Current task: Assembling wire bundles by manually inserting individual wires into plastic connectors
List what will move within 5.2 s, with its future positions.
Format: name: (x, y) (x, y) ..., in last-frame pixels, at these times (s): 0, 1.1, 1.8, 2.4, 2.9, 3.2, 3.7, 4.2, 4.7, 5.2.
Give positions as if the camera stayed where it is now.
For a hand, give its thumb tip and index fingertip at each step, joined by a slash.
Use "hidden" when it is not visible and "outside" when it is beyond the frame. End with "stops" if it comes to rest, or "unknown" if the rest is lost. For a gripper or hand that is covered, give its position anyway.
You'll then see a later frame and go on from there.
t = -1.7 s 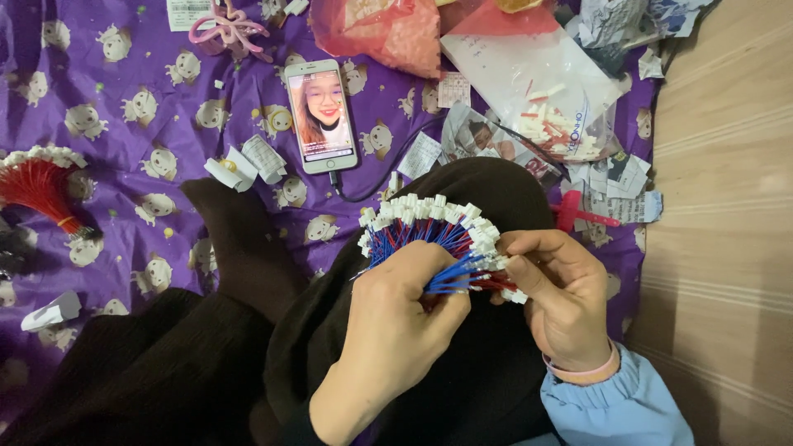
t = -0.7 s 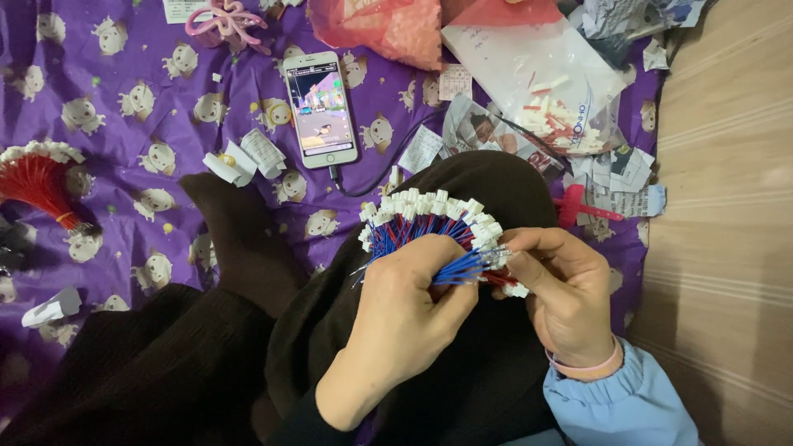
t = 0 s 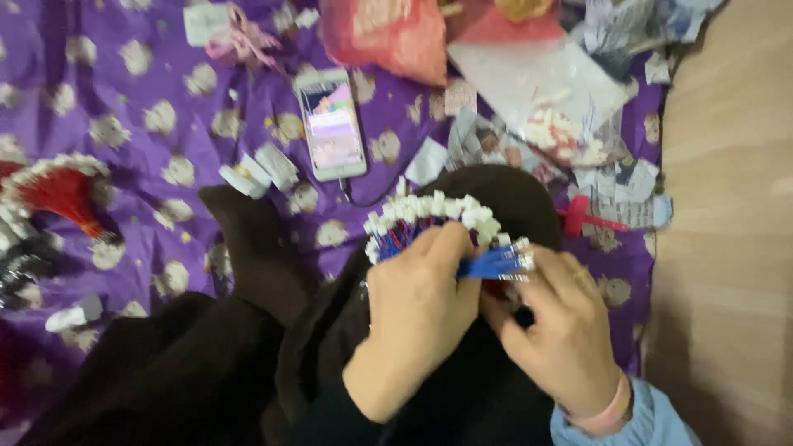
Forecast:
red and blue wire bundle with white connectors: (436, 230) (456, 238) (437, 229) (437, 230) (437, 229) (434, 224) (444, 240) (429, 230) stops
small bunch of loose blue wires: (491, 264) (417, 219) (464, 253) (465, 250) (484, 254) (471, 241) (371, 205) (457, 250) (460, 264) (465, 269)
left hand: (468, 260)/(463, 258) (427, 243)/(436, 199) (479, 266)/(477, 263) (478, 261)/(479, 260) (483, 266)/(484, 266) (476, 250)/(476, 246) (391, 226)/(405, 191) (460, 276)/(460, 272) (462, 280)/(466, 283) (469, 289)/(470, 287)
right hand: (493, 299)/(494, 270) (530, 256)/(517, 227) (526, 252)/(514, 238) (525, 258)/(512, 245) (524, 261)/(517, 249) (502, 282)/(526, 233) (514, 259)/(510, 247) stops

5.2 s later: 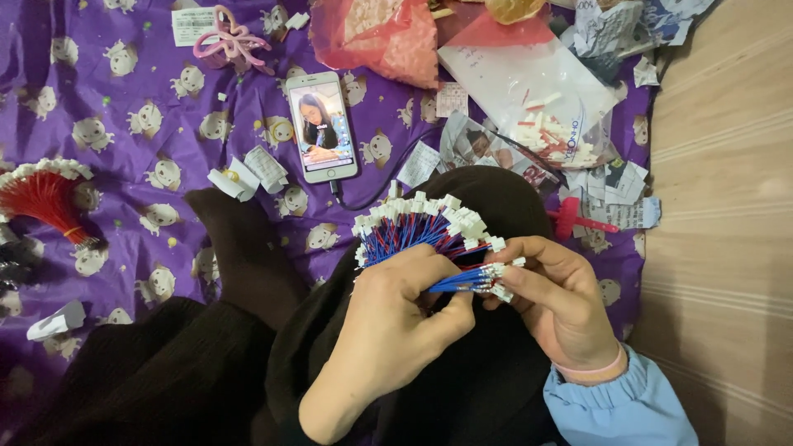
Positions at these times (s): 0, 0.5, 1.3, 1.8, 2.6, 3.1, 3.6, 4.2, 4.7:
small bunch of loose blue wires: (460, 282) (461, 265) (472, 260) (475, 263) (484, 268) (462, 238) (312, 206) (469, 254) (463, 250)
left hand: (464, 303)/(465, 300) (463, 286)/(459, 299) (475, 278)/(481, 271) (473, 282)/(476, 287) (480, 294)/(465, 296) (477, 256)/(463, 255) (346, 211)/(376, 201) (465, 273)/(468, 270) (468, 283)/(470, 265)
right hand: (512, 274)/(500, 257) (510, 279)/(498, 260) (524, 261)/(509, 251) (515, 267)/(502, 252) (518, 266)/(502, 257) (514, 261)/(503, 238) (517, 277)/(493, 249) (514, 268)/(503, 248) (514, 265)/(501, 250)

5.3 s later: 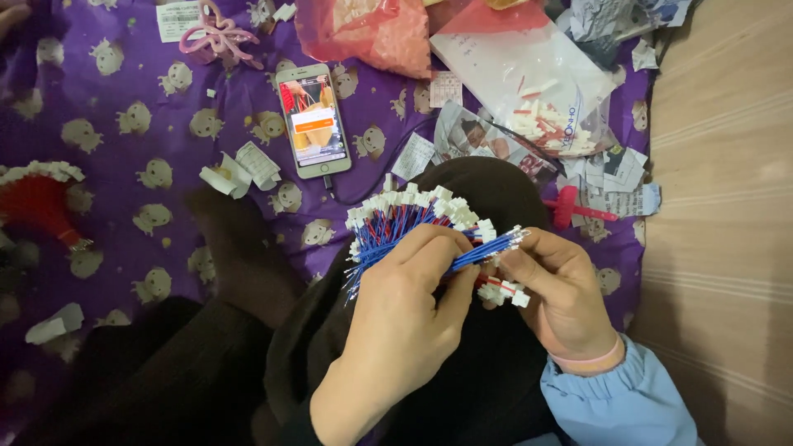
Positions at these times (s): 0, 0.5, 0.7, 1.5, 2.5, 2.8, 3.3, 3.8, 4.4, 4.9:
red and blue wire bundle with white connectors: (416, 229) (415, 231) (415, 232) (416, 233) (423, 240) (419, 246) (431, 241) (439, 243) (436, 241) (437, 235)
small bunch of loose blue wires: (482, 251) (495, 262) (494, 260) (492, 247) (353, 308) (277, 155) hidden hidden hidden (321, 209)
left hand: (468, 277)/(470, 266) (469, 275)/(471, 273) (474, 276)/(469, 278) (479, 263)/(474, 270) (383, 281)/(407, 275) (283, 167)/(275, 140) (278, 158)/(286, 125) (273, 158)/(269, 118) (279, 161)/(277, 122) (333, 209)/(325, 191)
right hand: (510, 254)/(499, 259) (512, 263)/(500, 252) (513, 261)/(498, 254) (530, 253)/(496, 250) (531, 250)/(505, 232) (531, 253)/(503, 236) (543, 251)/(522, 227) (551, 248)/(528, 227) (548, 249)/(529, 226) (541, 244)/(524, 226)

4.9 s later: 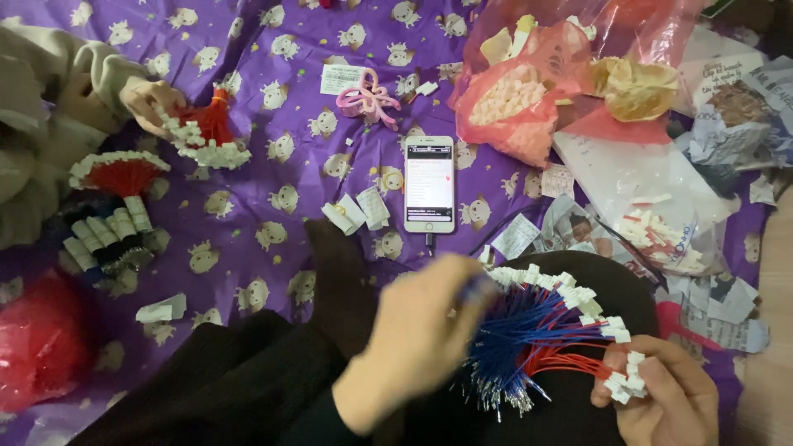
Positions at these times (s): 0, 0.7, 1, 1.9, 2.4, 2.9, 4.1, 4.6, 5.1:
small bunch of loose blue wires: (473, 290) (608, 403) (606, 398) (600, 397) (598, 399) (588, 384) (590, 363) (590, 360) (583, 352)
left hand: (485, 293)/(481, 275) (593, 409)/(606, 393) (608, 415)/(607, 398) (603, 412)/(601, 398) (604, 414)/(601, 399) (600, 400)/(599, 382) (607, 380)/(594, 374) (605, 377)/(598, 374) (602, 371)/(598, 365)
right hand: (650, 369)/(633, 346) (638, 374)/(621, 352) (638, 380)/(619, 361) (644, 381)/(623, 360) (644, 387)/(628, 359) (628, 380)/(615, 361) (641, 386)/(628, 365) (634, 382)/(620, 365) (625, 417)/(628, 380)

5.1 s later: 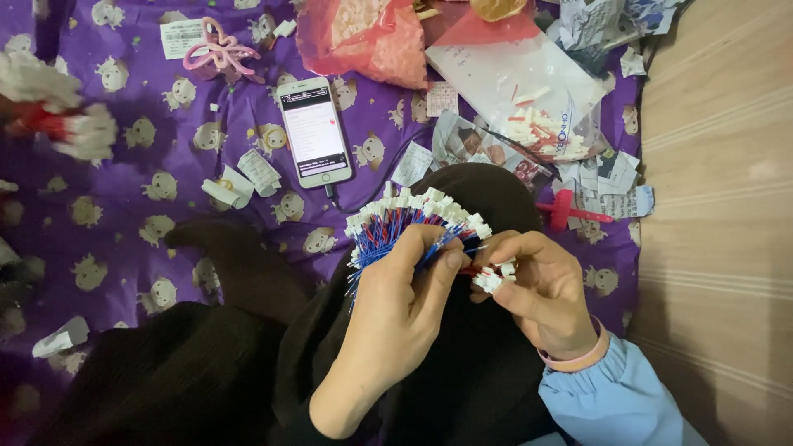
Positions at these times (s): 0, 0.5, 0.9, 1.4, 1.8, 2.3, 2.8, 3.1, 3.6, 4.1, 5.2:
red and blue wire bundle with white connectors: (413, 230) (414, 230) (412, 229) (412, 230) (411, 230) (419, 232) (423, 243) (418, 235) stops
small bunch of loose blue wires: (439, 244) (456, 251) (465, 255) (465, 256) (464, 253) (437, 230) (365, 232) (446, 267) (441, 266) (438, 266) (454, 274)
left hand: (455, 256)/(456, 253) (462, 265)/(455, 251) (462, 268)/(456, 248) (458, 270)/(452, 251) (468, 265)/(455, 251) (439, 235)/(436, 222) (386, 234)/(403, 205) (452, 284)/(451, 277) (447, 280)/(445, 279) (448, 281)/(447, 271) (452, 279)/(458, 268)
right hand: (499, 292)/(496, 259) (509, 252)/(497, 242) (508, 250)/(500, 242) (507, 253)/(499, 242) (501, 257)/(498, 247) (487, 277)/(492, 237) (493, 281)/(493, 253) (486, 284)/(488, 257) (492, 289)/(497, 254) (499, 285)/(505, 242) (498, 285)/(506, 253)

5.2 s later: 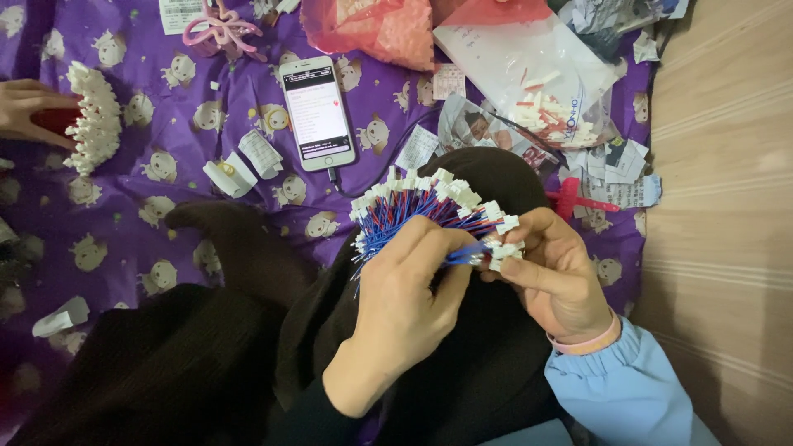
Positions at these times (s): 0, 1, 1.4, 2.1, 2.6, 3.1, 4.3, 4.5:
small bunch of loose blue wires: (465, 255) (458, 229) (476, 241) (484, 240) (464, 225) (467, 222) (488, 253) (454, 249)
left hand: (463, 260)/(469, 249) (462, 254)/(464, 246) (479, 262)/(467, 264) (481, 260)/(470, 265) (471, 259)/(464, 243) (476, 253)/(471, 242) (486, 281)/(483, 272) (464, 277)/(465, 276)
right hand: (508, 268)/(517, 237) (517, 264)/(516, 244) (509, 264)/(516, 245) (506, 267)/(517, 253) (508, 268)/(513, 250) (507, 259)/(504, 239) (502, 231)/(498, 220) (502, 239)/(498, 220)

